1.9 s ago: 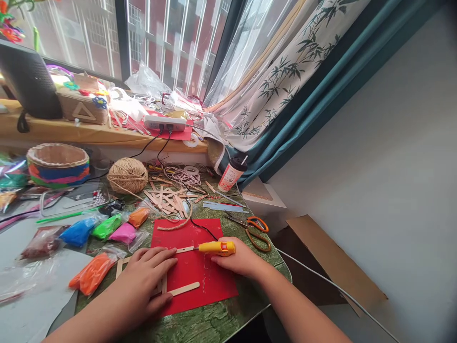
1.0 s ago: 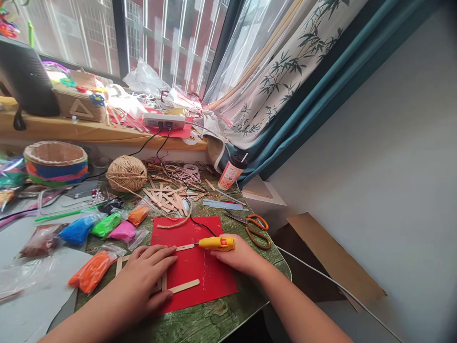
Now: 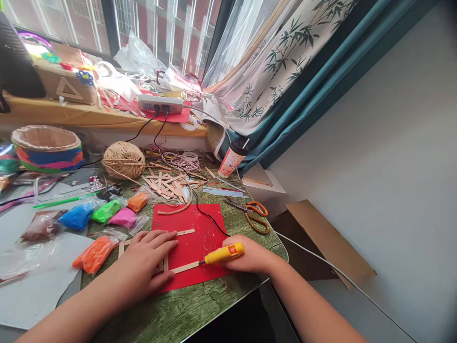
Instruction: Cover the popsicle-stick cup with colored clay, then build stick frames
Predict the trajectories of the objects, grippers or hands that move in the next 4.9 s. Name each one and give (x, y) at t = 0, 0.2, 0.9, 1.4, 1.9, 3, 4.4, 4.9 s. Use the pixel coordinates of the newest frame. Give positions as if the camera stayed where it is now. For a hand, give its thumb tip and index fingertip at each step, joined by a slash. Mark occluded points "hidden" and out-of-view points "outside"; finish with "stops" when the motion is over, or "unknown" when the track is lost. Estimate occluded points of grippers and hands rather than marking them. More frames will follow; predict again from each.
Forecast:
yellow hot glue gun: (225, 253) (225, 254) (230, 239) (233, 206) (234, 209) stops
wooden popsicle stick: hidden hidden hidden hidden hidden (216, 259) (192, 271) (194, 269)
left hand: (169, 268)/(179, 244) (169, 267)/(179, 245) (170, 268)/(179, 245) (168, 271)/(179, 245) (168, 271)/(179, 245) (158, 271)/(177, 250) stops
right hand: (224, 268)/(232, 263) (226, 267)/(232, 263) (226, 254)/(226, 245) (228, 211)/(235, 208) (174, 192)/(173, 191) (215, 281)/(205, 242) (183, 301)/(195, 244) (186, 287)/(193, 241)

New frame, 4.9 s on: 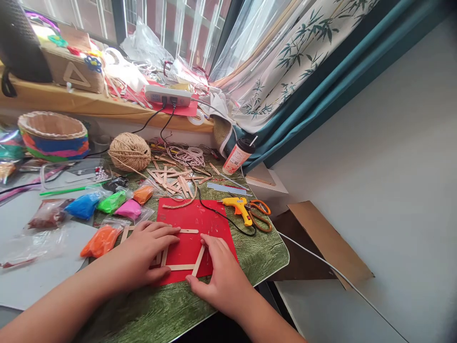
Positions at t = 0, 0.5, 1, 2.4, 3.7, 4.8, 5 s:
wooden popsicle stick: (198, 262) (211, 243) (212, 235) (200, 256) (203, 246) (198, 248) (198, 249)
left hand: (163, 265)/(180, 242) (163, 264)/(181, 242) (163, 265)/(180, 242) (184, 247)/(185, 247) (183, 252)/(184, 231) (174, 269)/(183, 234) (174, 270)/(183, 234)
right hand: (189, 280)/(197, 236) (214, 241)/(203, 240) (218, 225)/(208, 230) (193, 281)/(198, 224) (202, 276)/(197, 223) (199, 271)/(194, 227) (200, 270)/(193, 229)

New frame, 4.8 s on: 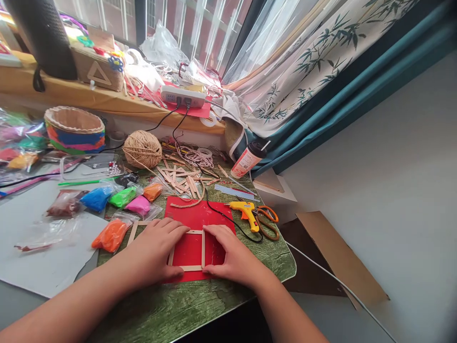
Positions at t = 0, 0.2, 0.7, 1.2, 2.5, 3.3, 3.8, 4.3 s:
popsicle-stick square frame: (187, 251) (187, 251) (187, 251) (186, 251) (200, 253) (204, 254) (203, 248) (189, 231)
wooden popsicle stick: (204, 250) (203, 251) (202, 251) (202, 249) (219, 261) (224, 262) (222, 256) (205, 223)
left hand: (179, 269)/(189, 235) (178, 270)/(189, 234) (179, 268)/(189, 234) (179, 270)/(189, 235) (188, 257)/(202, 243) (187, 257)/(199, 247) (189, 253)/(205, 241) (186, 243)/(179, 203)
right hand: (203, 274)/(201, 228) (204, 272)/(199, 230) (205, 274)/(197, 232) (202, 269)/(199, 233) (220, 236)/(218, 241) (226, 239)/(220, 241) (226, 234)/(219, 238) (213, 247)/(206, 243)

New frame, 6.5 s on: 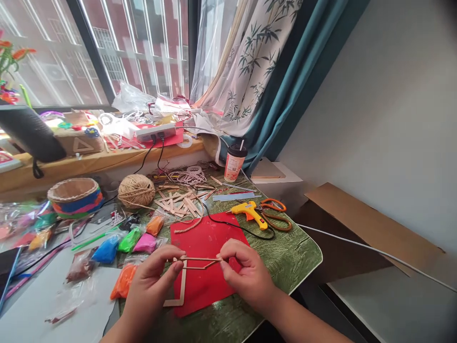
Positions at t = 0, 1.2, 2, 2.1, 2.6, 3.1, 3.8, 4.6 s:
popsicle-stick square frame: (196, 262) (188, 279) (209, 250) (213, 247) (214, 251) (214, 253) (203, 271) (204, 271)
popsicle-stick square frame: (168, 285) (168, 285) (168, 281) (168, 281) (170, 286) (202, 273) (201, 275) (204, 273)
left hand: (180, 260)/(183, 257) (182, 262)/(173, 271) (152, 313)/(175, 252) (158, 303)/(177, 252) (158, 310)/(179, 261) (180, 270)/(180, 243) (181, 302)/(190, 252) (191, 297)/(193, 251)
right hand: (219, 260)/(218, 265) (208, 267)/(208, 272) (227, 245)/(230, 248) (229, 244)/(233, 247) (232, 246)/(234, 250) (230, 251)/(233, 257) (219, 301)/(206, 246) (224, 288)/(205, 243)

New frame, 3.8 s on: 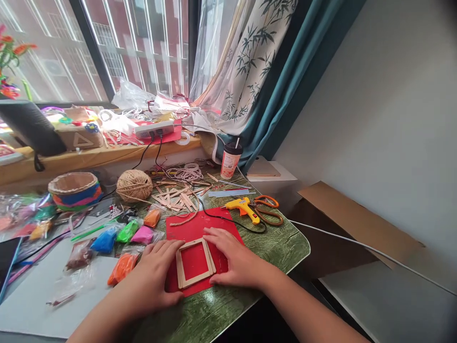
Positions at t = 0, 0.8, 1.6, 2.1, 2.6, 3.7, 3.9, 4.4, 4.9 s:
popsicle-stick square frame: (196, 261) (198, 261) (175, 264) (161, 264) (155, 258) stops
popsicle-stick square frame: (194, 265) (198, 263) (175, 266) (162, 266) (155, 260) stops
small bunch of popsicle sticks: hidden hidden hidden hidden hidden hidden (181, 197) (208, 232) (195, 268)
left hand: (175, 289)/(185, 243) (185, 284)/(187, 243) (156, 283)/(170, 243) (168, 274)/(169, 244) (165, 269)/(163, 238) (169, 273)/(168, 240) (170, 271)/(167, 240) (170, 262)/(168, 234) (183, 261)/(186, 264)
right hand: (211, 288)/(200, 238) (216, 277)/(199, 235) (190, 287)/(177, 242) (179, 258)/(171, 230) unknown

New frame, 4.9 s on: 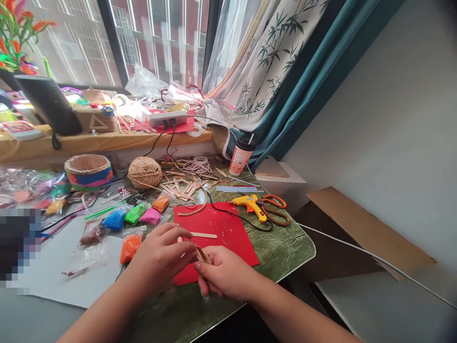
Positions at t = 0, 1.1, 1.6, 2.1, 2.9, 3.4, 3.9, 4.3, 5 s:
small bunch of popsicle sticks: (203, 255) (200, 253) (206, 258) (202, 263) (203, 266) (206, 269) (205, 286) (202, 292) (209, 293)
left hand: (192, 248)/(195, 251) (190, 254)/(192, 260) (193, 261)/(196, 265) (195, 266)/(190, 275) (183, 259)/(181, 266) (193, 271)/(193, 277) (186, 299)/(178, 301) (183, 303)/(175, 309) (201, 296)/(178, 302)
right hand: (186, 264)/(200, 279) (186, 259)/(203, 283) (193, 268)/(202, 281) (193, 274)/(202, 291) (189, 273)/(196, 288) (192, 272)/(205, 289) (199, 296)/(216, 302) (196, 304)/(215, 314) (197, 314)/(221, 308)

